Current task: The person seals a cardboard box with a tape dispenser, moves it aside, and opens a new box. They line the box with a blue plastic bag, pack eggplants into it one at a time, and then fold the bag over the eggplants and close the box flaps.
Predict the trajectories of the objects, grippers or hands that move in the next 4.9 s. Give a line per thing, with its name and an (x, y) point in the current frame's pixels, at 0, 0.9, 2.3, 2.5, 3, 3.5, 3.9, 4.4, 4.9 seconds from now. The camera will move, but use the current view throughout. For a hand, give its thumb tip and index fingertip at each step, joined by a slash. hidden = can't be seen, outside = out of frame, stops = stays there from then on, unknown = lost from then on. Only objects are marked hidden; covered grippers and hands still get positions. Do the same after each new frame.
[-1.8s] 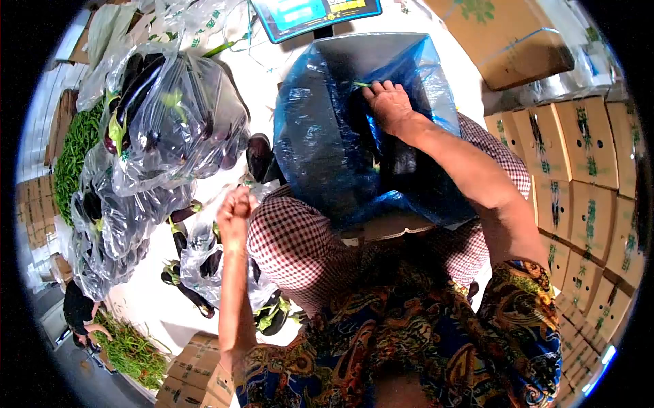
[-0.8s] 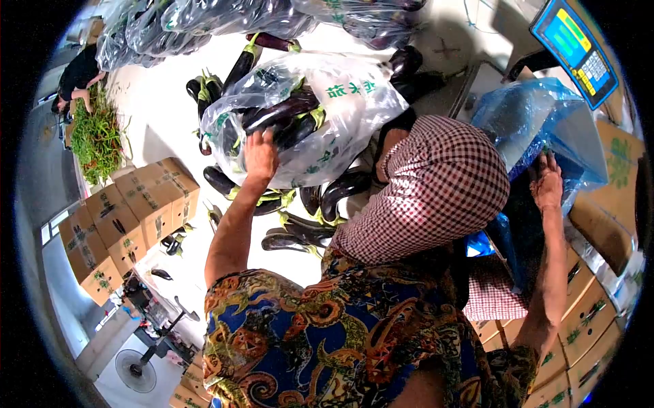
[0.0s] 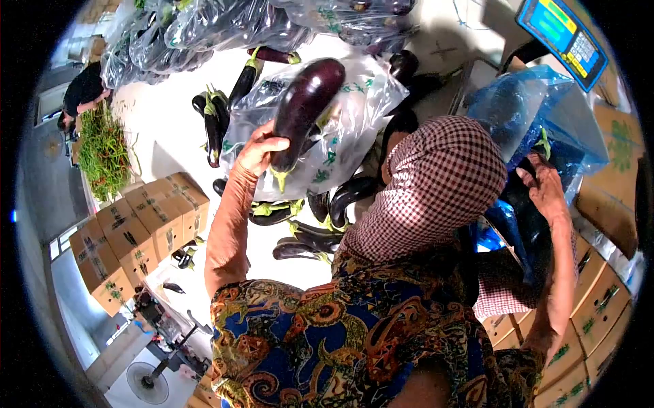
large dark purple eggplant: (305, 107) (623, 165) (568, 224) (560, 216) (566, 210) (532, 166) (521, 146) (521, 155) (510, 155)

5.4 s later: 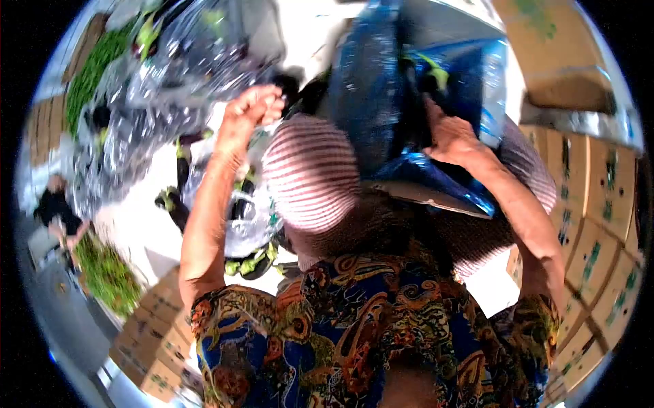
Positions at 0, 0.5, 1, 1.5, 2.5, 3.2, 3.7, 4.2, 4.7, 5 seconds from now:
thick black eggplant: hidden (240, 211) (227, 191) (250, 189) (326, 57) (398, 67) (434, 87) (432, 93) (435, 91) (436, 87)
left hand: (268, 97)/(277, 91) (236, 223)/(236, 227) (237, 176)/(232, 174) (252, 188)/(241, 180) (336, 152)/(274, 86) (443, 116)/(431, 82) (463, 129)/(440, 80) (443, 123)/(431, 90) (425, 149)/(433, 123) (437, 154)/(450, 135)
right hand: (428, 148)/(431, 94) (446, 142)/(429, 92) (454, 154)/(437, 112) (477, 130)/(490, 102) (468, 103)/(442, 84) (454, 97)/(447, 73) (457, 198)/(457, 190) (494, 175)/(491, 157) (479, 109)/(478, 100) (474, 116)/(472, 100)

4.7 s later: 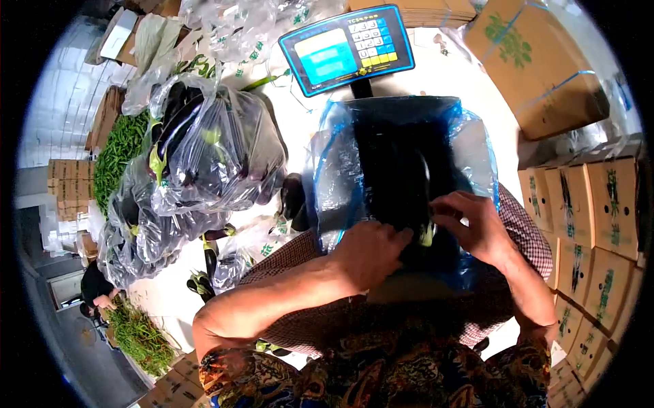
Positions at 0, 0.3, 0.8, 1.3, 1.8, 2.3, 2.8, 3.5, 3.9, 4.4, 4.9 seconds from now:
thick black eggplant: (413, 189) (414, 183) (402, 181) stops
dark eggplant with broad green cap: hidden hidden hidden (252, 287) (255, 287) (262, 293) (221, 253) (106, 202) (138, 144) (136, 147) hidden
left hand: (395, 263)/(403, 236) (409, 263)/(421, 242) (260, 238)/(259, 214) (269, 297)/(260, 290) (266, 277)/(263, 269) (260, 293)/(254, 285) (205, 277)/(199, 271) (104, 240)/(94, 241) (134, 163)/(120, 163) (136, 176)/(116, 171) (257, 280)/(247, 278)
right hand: (439, 220)/(439, 209) (437, 227)/(432, 211) (426, 230)/(420, 221) (389, 240)/(391, 231) (360, 247)/(363, 238) (369, 252)/(367, 241) (374, 251)/(371, 241) (366, 250)/(364, 240) (368, 250)/(369, 240) (371, 253)/(373, 243) (351, 244)/(352, 235)

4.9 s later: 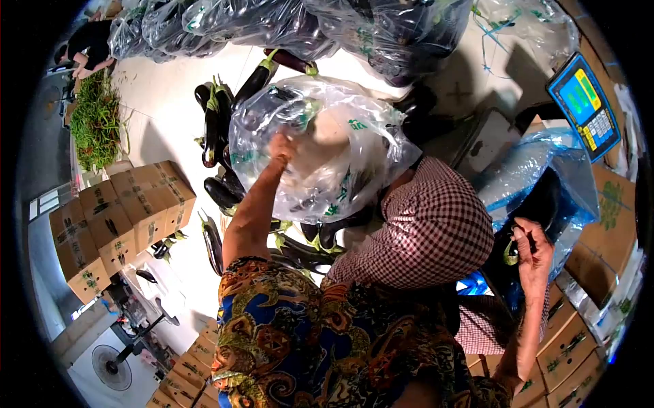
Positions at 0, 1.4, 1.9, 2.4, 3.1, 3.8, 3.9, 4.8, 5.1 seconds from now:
long glossy eggplant: (286, 143) (310, 139) (347, 78) stops
eggplant with pale blemishes: hidden hidden hidden hidden (307, 138) (303, 85) (308, 76) (328, 107) (328, 107)
clear plastic bag with green print: (319, 146) (319, 146) (319, 146) (319, 146) (319, 146) (319, 146) (319, 146) (326, 169) (329, 167)
left hand: (297, 141)/(286, 130) (307, 135)/(305, 109) (322, 64)/(321, 70) (285, 123)/(268, 111) (303, 153)/(299, 141) (278, 76)/(291, 82) (286, 67)/(293, 74) (280, 158)/(255, 144) (302, 162)/(273, 152)
right hand: (519, 230)/(518, 222) (479, 192)/(478, 181) (458, 176)/(444, 161) (446, 177)/(439, 155) (441, 169)/(436, 155) (414, 154)/(418, 140) (413, 155)/(416, 141) (419, 156)/(424, 142) (407, 162)/(413, 150)

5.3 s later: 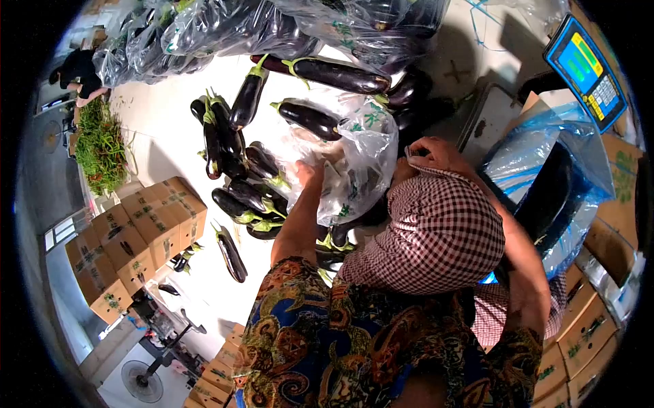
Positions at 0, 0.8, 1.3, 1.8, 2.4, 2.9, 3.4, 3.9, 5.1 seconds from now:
clear plastic bag with green print: (345, 163) (335, 199) (349, 149) (347, 148) (505, 71) (531, 151) hidden hidden hidden
left hand: (324, 157)/(308, 159) (364, 207)/(364, 197) (352, 157)/(310, 111) (342, 122)/(347, 116) (465, 113)/(465, 50) (545, 133)/(556, 91) unknown
right hand: (408, 161)/(414, 148) (380, 158)/(358, 128) (427, 131)/(428, 120) (384, 138)/(377, 113) (476, 95)/(475, 58) (579, 213)/(583, 165) (561, 205)/(557, 199) (544, 218)/(542, 206) (519, 215)/(519, 206)

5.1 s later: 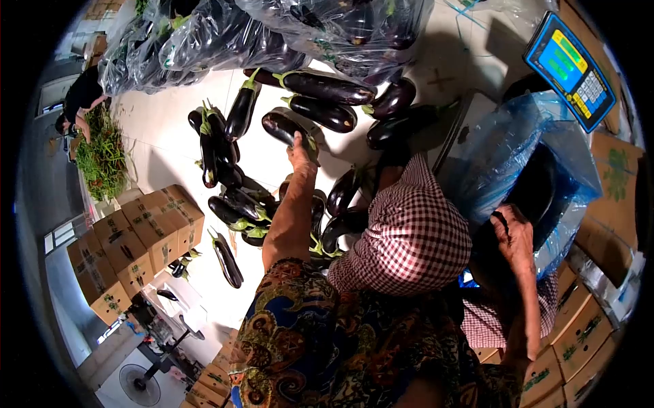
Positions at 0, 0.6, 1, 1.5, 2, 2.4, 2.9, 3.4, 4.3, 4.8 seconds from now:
slender reddish-purple eggplant: (264, 76) (264, 76) (264, 76) (264, 76) (269, 78) (267, 76) (258, 95) (394, 44) (529, 214) (536, 207)
left hand: (297, 131)/(298, 136) (311, 116)/(295, 109) (335, 84)/(320, 76) (297, 81)/(281, 79) (282, 82)/(264, 86) (263, 82)/(267, 83) (256, 127)/(257, 104) (334, 111)/(364, 60) (510, 313)/(526, 293) (500, 304)/(518, 289)
right hand: (498, 218)/(498, 209) (500, 216)/(497, 212) (505, 219)/(504, 216) (501, 222)/(504, 214) (495, 225)/(503, 216) (499, 223)/(504, 210) (501, 218)/(501, 205) (529, 228)/(528, 219) (535, 191)/(552, 184) (546, 244)/(559, 228)

